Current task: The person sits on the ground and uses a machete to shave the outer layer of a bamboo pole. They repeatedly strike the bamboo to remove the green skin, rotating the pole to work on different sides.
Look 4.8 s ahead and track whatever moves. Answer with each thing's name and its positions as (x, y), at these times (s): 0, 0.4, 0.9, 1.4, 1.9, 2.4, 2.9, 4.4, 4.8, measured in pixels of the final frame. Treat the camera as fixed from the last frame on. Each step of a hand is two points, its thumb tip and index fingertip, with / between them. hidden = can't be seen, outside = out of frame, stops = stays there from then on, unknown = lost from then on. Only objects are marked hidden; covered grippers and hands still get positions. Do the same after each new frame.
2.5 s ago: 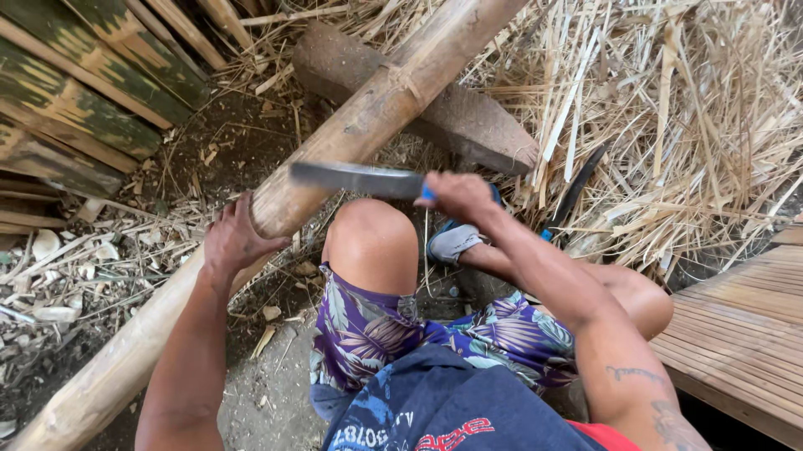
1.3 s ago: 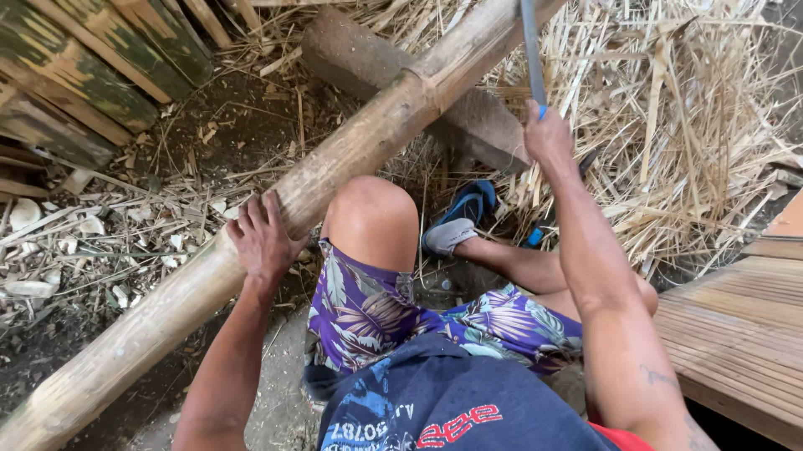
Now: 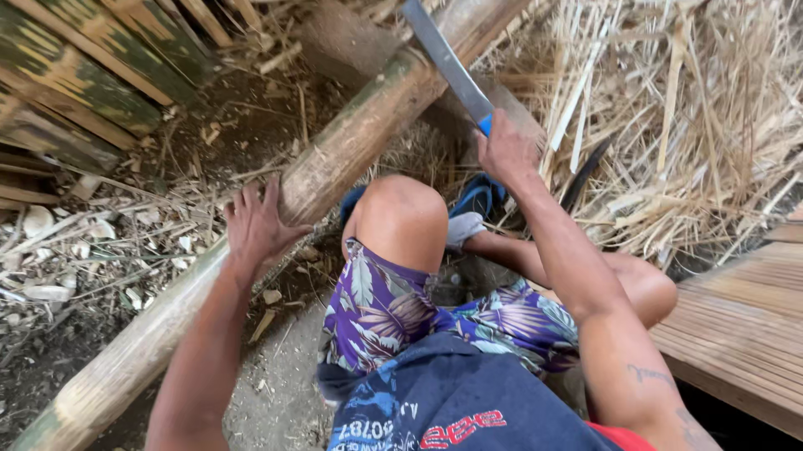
machete with blue handle: (459, 83) (454, 92) (445, 95) (520, 67) (485, 73) (426, 105) (399, 149) (384, 82) (419, 98)
right hand: (478, 139)/(498, 125) (468, 140)/(489, 137) (456, 156)/(484, 149) (519, 101)/(528, 119) (495, 114)/(512, 128) (459, 151)/(483, 144) (435, 175)/(461, 165) (383, 144)/(403, 135) (437, 145)/(460, 133)

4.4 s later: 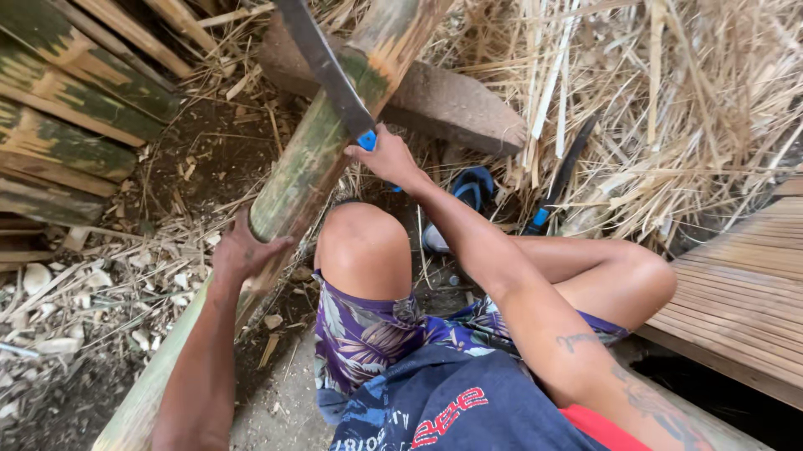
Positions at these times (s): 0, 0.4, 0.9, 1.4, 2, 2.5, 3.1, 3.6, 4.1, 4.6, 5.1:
long bamboo pole: (284, 204) (281, 207) (279, 209) (272, 211) (275, 219) (278, 218) (284, 219) (288, 218) (283, 216) (286, 220) (272, 221)
machete with blue handle: (341, 90) (379, 101) (384, 131) (365, 152) (392, 112) (365, 167) (464, 55) (489, 31) (356, 116) (347, 105) (410, 93)
left hand: (292, 243)/(242, 208) (288, 251)/(236, 205) (286, 254)/(235, 208) (286, 257)/(231, 208) (289, 258)/(236, 216) (298, 260)/(241, 225) (302, 256)/(253, 229) (308, 257)/(265, 233) (244, 211)/(253, 247) (290, 260)/(245, 231) (278, 262)/(244, 220)
right hand: (352, 154)/(373, 140) (406, 146)/(428, 129) (420, 150)/(444, 139) (408, 164)/(432, 152) (427, 147)/(450, 143) (414, 168)/(438, 157) (475, 95)/(496, 104) (497, 64)/(514, 92) (364, 172)/(388, 144) (370, 154)/(392, 135) (440, 127)/(457, 127)

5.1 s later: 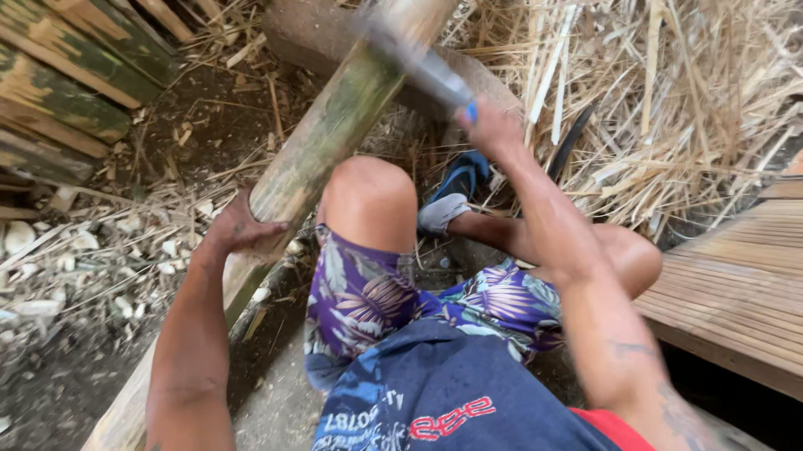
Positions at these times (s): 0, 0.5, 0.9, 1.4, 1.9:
machete with blue handle: (434, 76) (405, 116) (449, 78) (451, 69) (429, 97)
left hand: (288, 234)/(255, 190) (296, 234)/(252, 190) (298, 235)/(253, 191) (305, 241)/(253, 193) (310, 247)/(259, 201)
right hand: (461, 113)/(476, 116) (435, 145)/(467, 124) (466, 107)/(486, 110) (477, 109)/(494, 116) (458, 121)/(483, 124)

